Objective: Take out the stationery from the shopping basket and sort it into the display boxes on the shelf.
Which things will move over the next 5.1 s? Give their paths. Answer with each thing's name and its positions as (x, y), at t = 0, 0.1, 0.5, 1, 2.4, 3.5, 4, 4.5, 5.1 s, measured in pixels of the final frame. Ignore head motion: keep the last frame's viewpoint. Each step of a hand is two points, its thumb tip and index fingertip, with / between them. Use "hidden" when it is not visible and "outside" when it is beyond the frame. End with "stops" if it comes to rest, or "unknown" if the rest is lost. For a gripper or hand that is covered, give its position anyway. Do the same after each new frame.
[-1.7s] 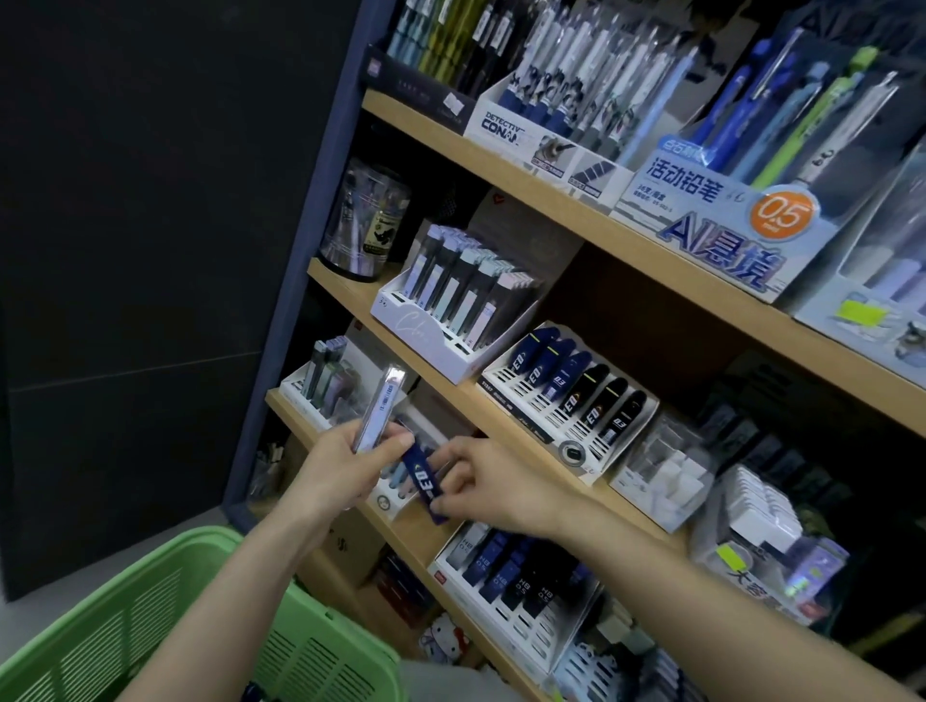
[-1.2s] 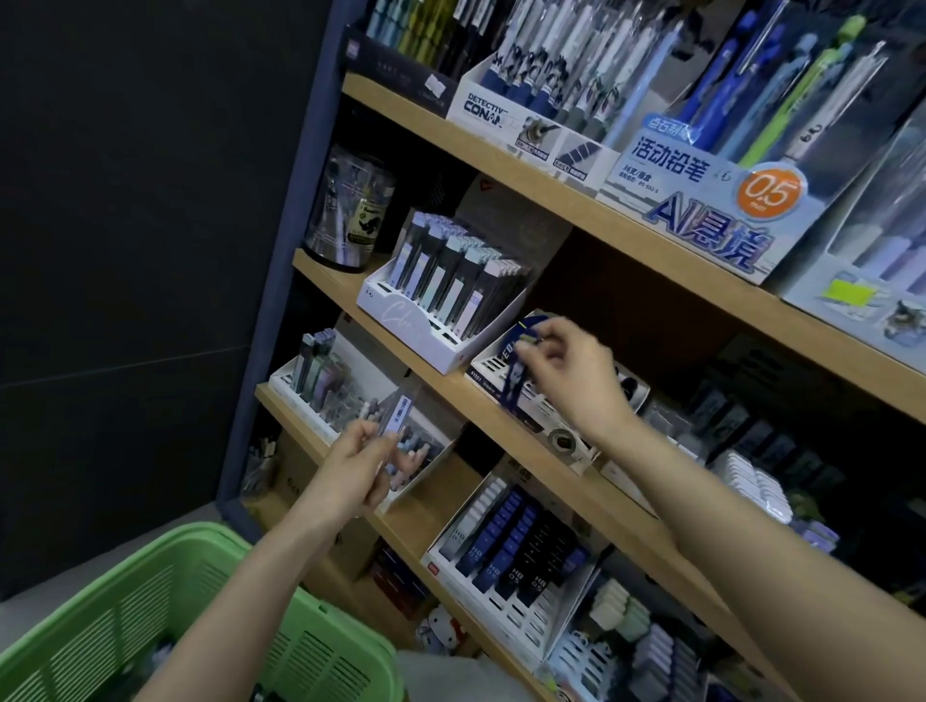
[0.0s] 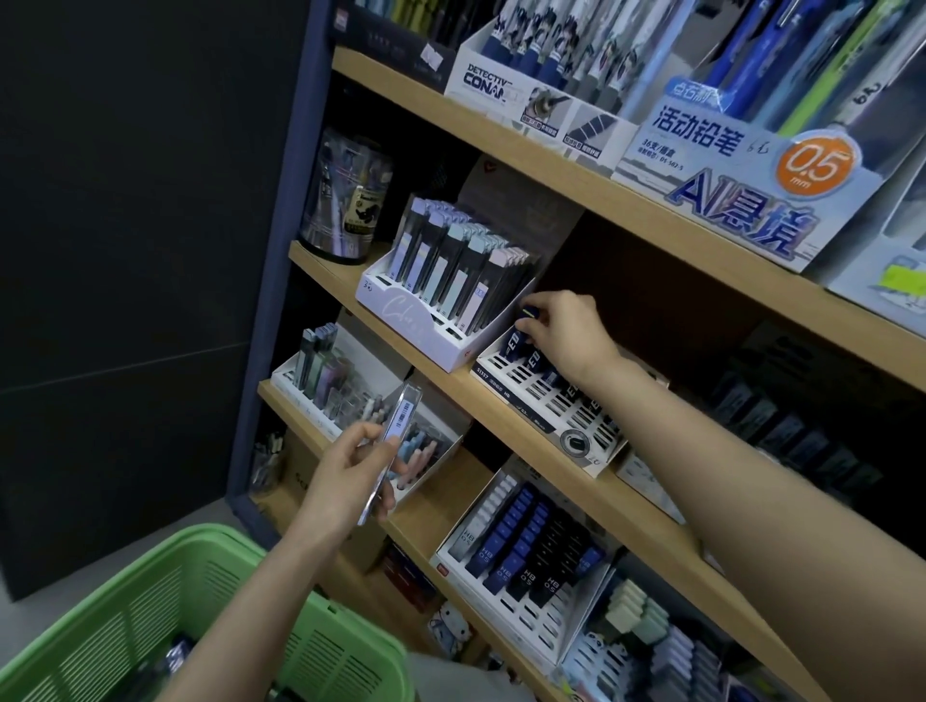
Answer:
clear lead case with purple cap: (391, 449) (391, 447) (392, 451) (372, 422) (409, 230) (392, 247) (391, 255) stops
left hand: (396, 436)/(401, 447) (397, 439)/(402, 450) (387, 465)/(399, 450) (381, 389)/(358, 399) (360, 309)/(384, 279) (322, 359)/(332, 337) (157, 686)/(140, 694) outside outside
right hand: (520, 318)/(516, 301) (524, 311)/(522, 297) (516, 314)/(522, 280) (385, 441)/(387, 432) (402, 193)/(411, 168) (396, 235)/(398, 211) (265, 578)/(257, 564) outside outside

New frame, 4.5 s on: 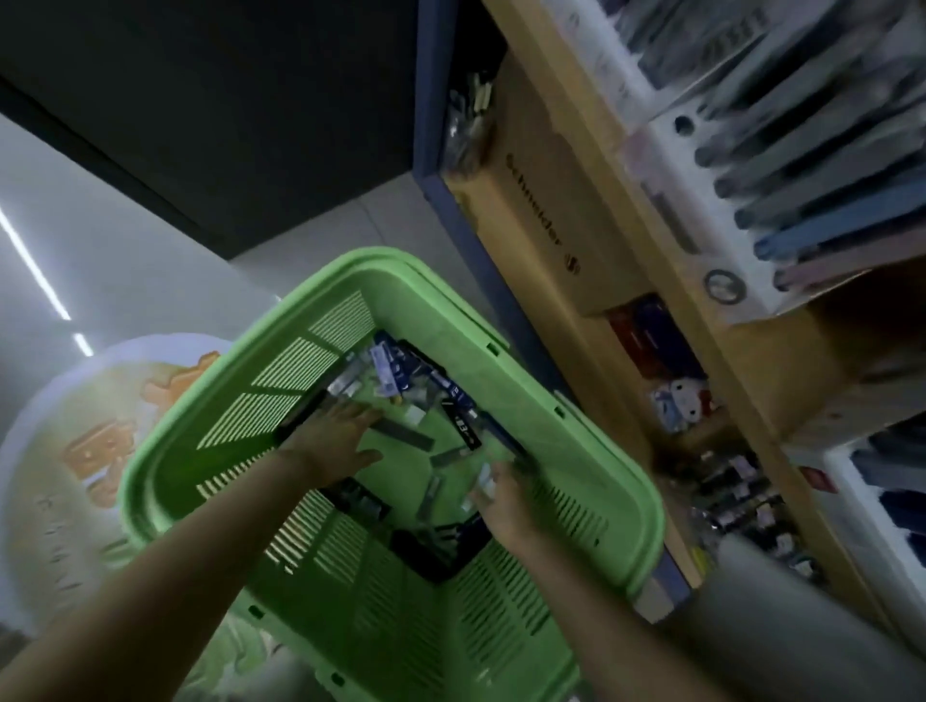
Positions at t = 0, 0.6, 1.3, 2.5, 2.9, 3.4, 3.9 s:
black pencil lead case: (460, 424) (460, 424) (458, 418) (438, 438) (453, 478) (519, 527) outside
dark blue pencil lead case: (450, 388) (450, 388) (450, 388) (432, 409) (447, 413) (566, 514) hidden
left hand: (385, 448)/(385, 402) (380, 432)/(385, 413) (393, 414)/(391, 419) (379, 434)/(379, 432) (441, 478)/(439, 473) (469, 571)/(462, 550) outside
right hand: (473, 494)/(482, 481) (458, 470)/(465, 475) (451, 424)/(462, 393) (429, 432)/(440, 431) (420, 417)/(442, 400) (503, 424)/(505, 505) (867, 651)/outside

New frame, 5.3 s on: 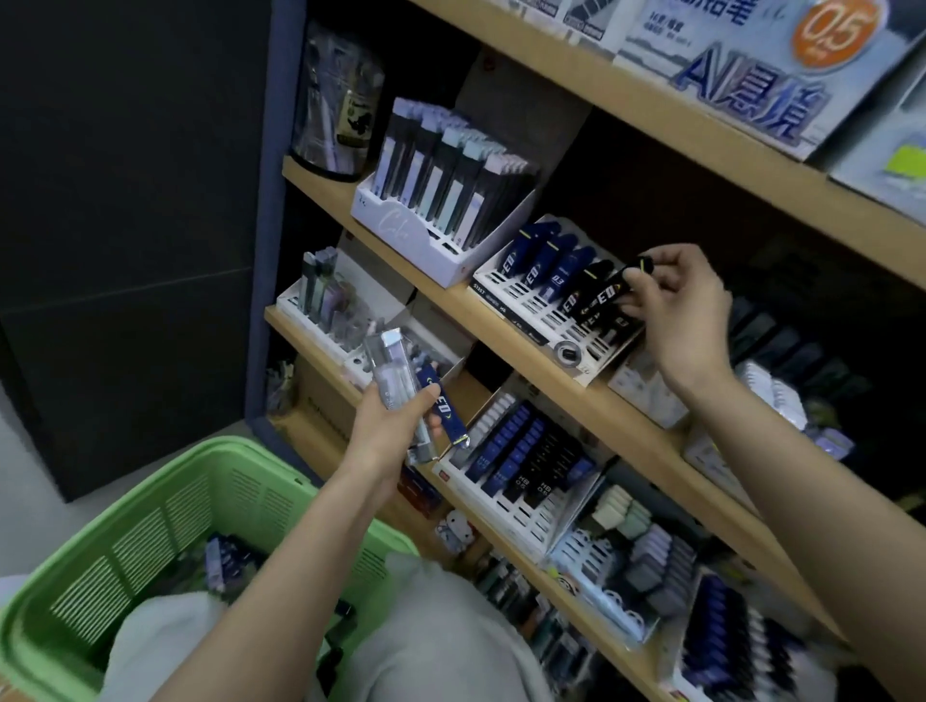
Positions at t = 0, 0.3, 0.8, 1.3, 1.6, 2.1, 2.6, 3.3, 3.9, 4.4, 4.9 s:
black pencil lead case: (608, 291) (599, 297) (598, 306) stops
dark blue pencil lead case: (441, 404) (471, 425) (451, 418) (442, 417) (426, 404) (555, 254) (538, 263) stops
clear lead case with light blue cap: (405, 388) (435, 405) (415, 398) (402, 402) (375, 399) (364, 398) (333, 414) (332, 390) (378, 418) (440, 317) (431, 256)
clear lead case with light blue cap: hidden hidden hidden hidden hidden hidden hidden hidden (348, 437) (355, 402) (339, 326)
left hand: (434, 383)/(425, 375) (463, 401)/(452, 390) (445, 397)/(433, 381) (435, 399)/(425, 387) (411, 392)/(405, 382) (395, 388)/(386, 379) (365, 411)/(357, 404) (362, 386)/(361, 376) (406, 423)/(411, 415) (412, 364)/(421, 354) (382, 305)/(371, 304)
right hand: (629, 264)/(642, 252) (611, 271)/(621, 271) (599, 291)/(609, 278) (515, 335)/(509, 335) (430, 429)/(439, 415) (573, 232)/(575, 219) (547, 244)/(540, 230) (539, 253)/(550, 229) (387, 388)/(382, 391) (465, 286)/(455, 283) (444, 229)/(437, 216)

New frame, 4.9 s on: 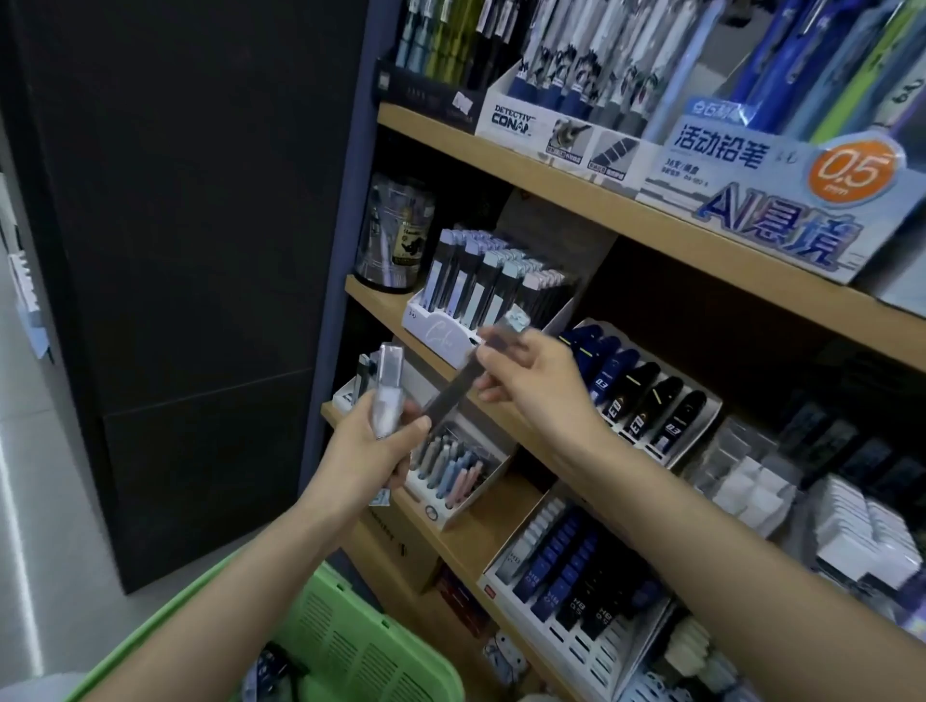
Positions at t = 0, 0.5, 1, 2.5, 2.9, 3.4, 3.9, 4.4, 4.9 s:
clear lead case with light blue cap: (472, 371) (484, 280) (459, 271) (491, 291) (492, 299) (487, 303) stops
clear lead case with light blue cap: (383, 439) (357, 456) (341, 462) (373, 457) (377, 462) (376, 461) (376, 467) (377, 471) (397, 485)
left hand: (424, 418)/(415, 416) (391, 437)/(386, 443) (376, 447)/(368, 454) (410, 422)/(408, 446) (411, 425)/(410, 447) (412, 430)/(405, 448) (414, 434)/(408, 452) (413, 440)/(412, 453) (438, 466)/(444, 474)
right hand: (483, 347)/(477, 333) (495, 247)/(503, 237) (464, 244)/(458, 243) (500, 243)/(501, 250) (491, 265)/(502, 256) (488, 273)/(501, 253) (488, 275)/(505, 253) (493, 274)/(511, 269) (417, 415)/(430, 427)

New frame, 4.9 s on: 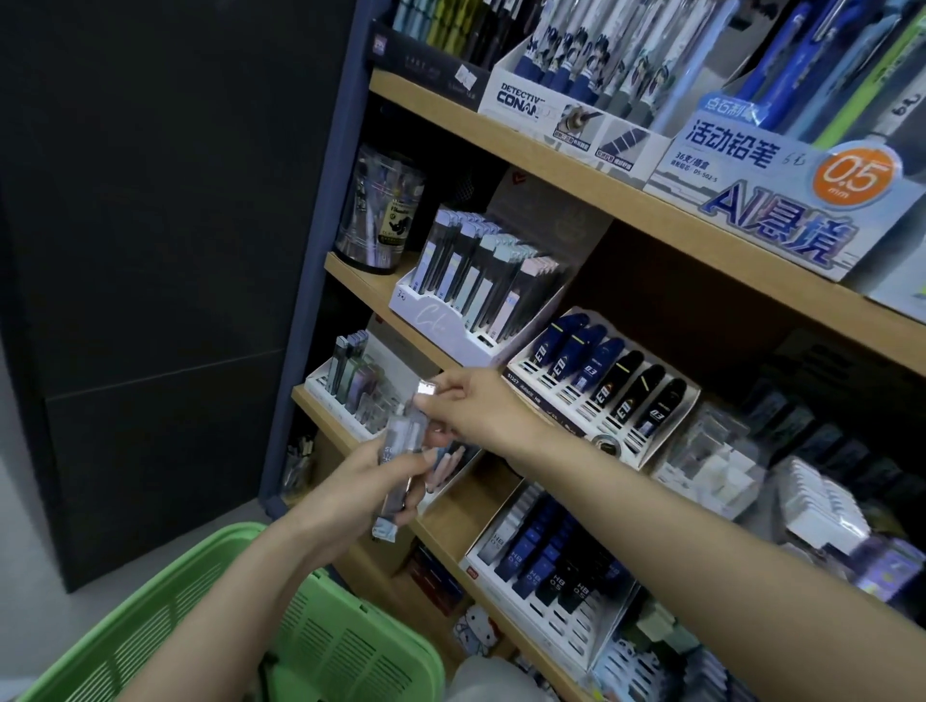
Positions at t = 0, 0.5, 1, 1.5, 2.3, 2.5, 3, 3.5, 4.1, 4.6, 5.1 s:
clear lead case with light blue cap: (396, 470) (470, 420) (487, 472) (468, 416) (470, 240) (465, 253) (459, 274) (463, 273) stops
transparent grey lead case: hidden hidden hidden hidden hidden hidden hidden hidden hidden (391, 381) (428, 455)
left hand: (439, 451)/(443, 459) (438, 446)/(454, 438) (448, 452)/(466, 426) (443, 366)/(459, 338) (369, 308)/(371, 306) (370, 323)/(374, 326) (377, 335)/(381, 335) (384, 348)/(389, 349) (387, 360)/(391, 363) (421, 385)/(414, 381) (460, 458)/(467, 439)
right hand: (414, 400)/(426, 411) (512, 380)/(501, 379) (524, 484)/(520, 466) (464, 410)/(450, 374) (471, 221)/(476, 183) (460, 223)/(468, 201) (458, 255)/(458, 220) (470, 244)/(480, 220) (481, 237)/(486, 233) (428, 303)/(430, 294) (443, 447)/(442, 429)

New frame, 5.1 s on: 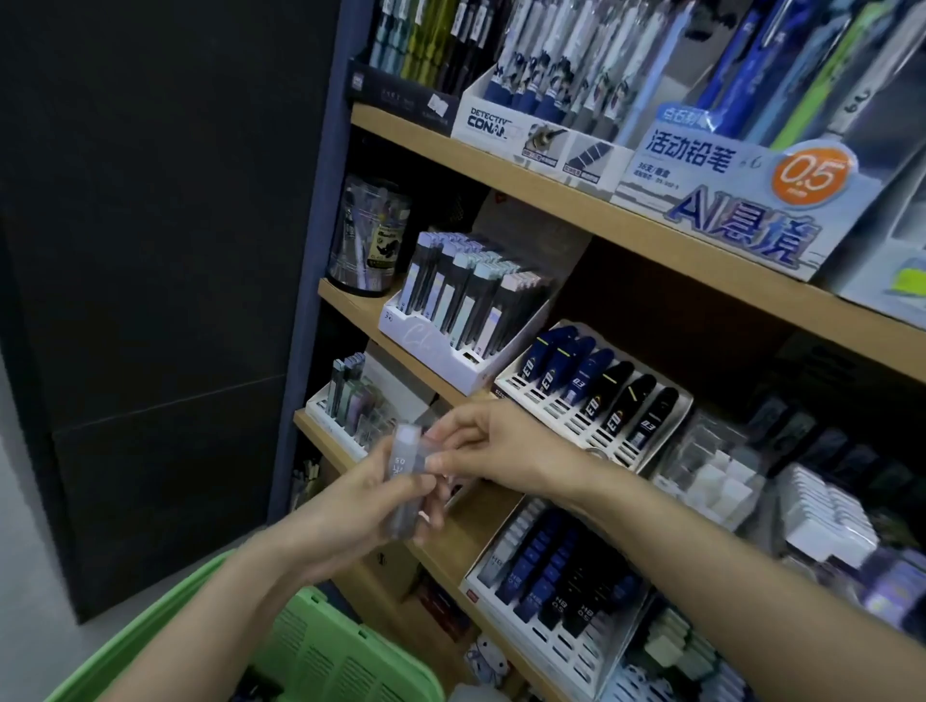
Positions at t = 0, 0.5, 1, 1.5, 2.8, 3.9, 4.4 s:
transparent grey lead case: (407, 475) (562, 482) (763, 448) (720, 454) hidden hidden hidden
transparent grey lead case: (404, 495) (504, 487) (630, 484) (647, 491) (795, 490) (720, 453) (724, 454)
left hand: (439, 477)/(448, 457) (541, 483)/(538, 497) (645, 499)/(616, 508) (639, 506)/(649, 518) (749, 476)/(765, 469) (705, 485)/(725, 442) (705, 481)/(735, 431)
right hand: (421, 467)/(420, 448) (572, 483)/(572, 464) (787, 425)/(786, 434) (722, 441)/(730, 427) (788, 481)/(810, 455) (720, 431)/(717, 428) (739, 427)/(723, 428)

